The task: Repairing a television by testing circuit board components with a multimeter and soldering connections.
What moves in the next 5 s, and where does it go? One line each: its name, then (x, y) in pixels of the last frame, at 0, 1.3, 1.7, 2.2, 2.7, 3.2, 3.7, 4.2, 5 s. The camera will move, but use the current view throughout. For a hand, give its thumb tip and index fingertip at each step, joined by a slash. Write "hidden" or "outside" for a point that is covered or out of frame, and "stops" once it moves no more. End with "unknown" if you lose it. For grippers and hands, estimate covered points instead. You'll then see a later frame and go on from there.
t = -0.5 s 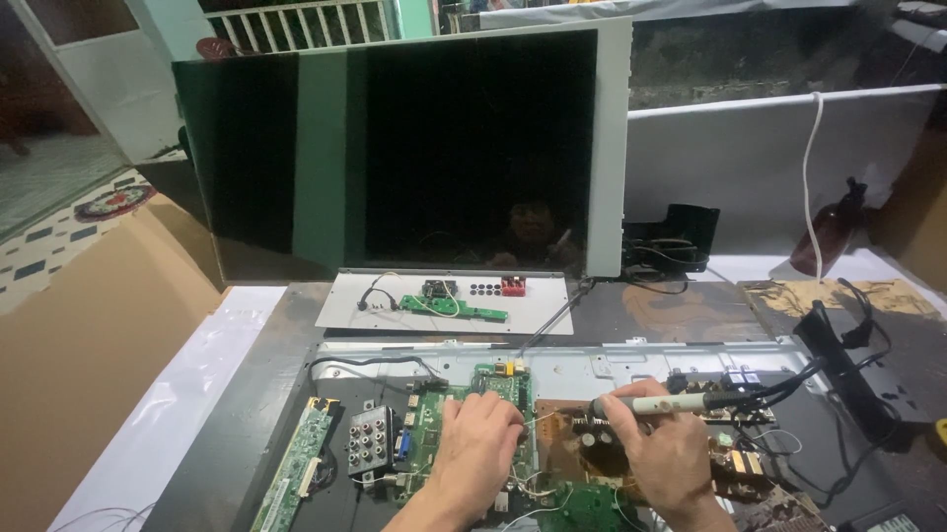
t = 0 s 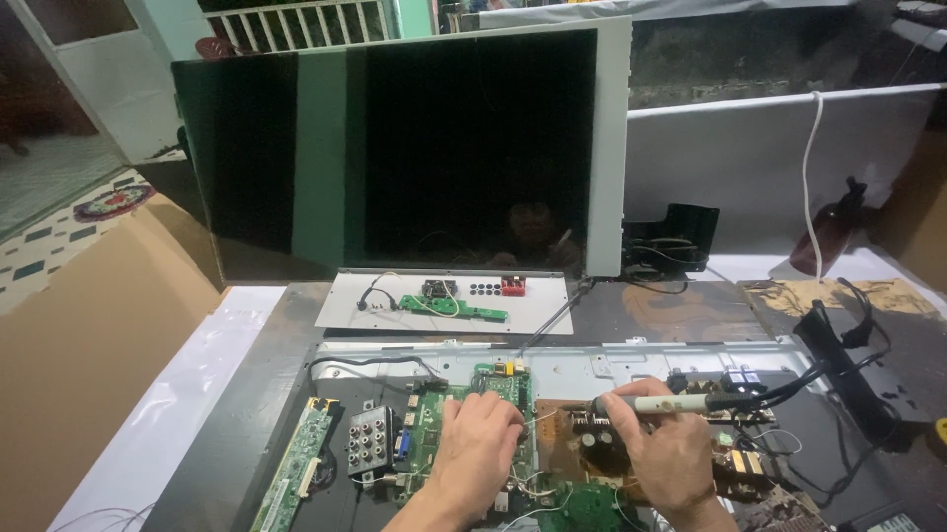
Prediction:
soldering iron with white handle: (661, 405) (661, 399) (659, 400) (661, 402) (658, 405) (649, 418) (632, 433) stops
right hand: (610, 398)/(610, 405) (611, 399)/(613, 403) (607, 402)/(603, 399) (610, 400)/(603, 397) (605, 405)/(599, 405) (593, 416)/(589, 412) (582, 423)/(577, 428) stops

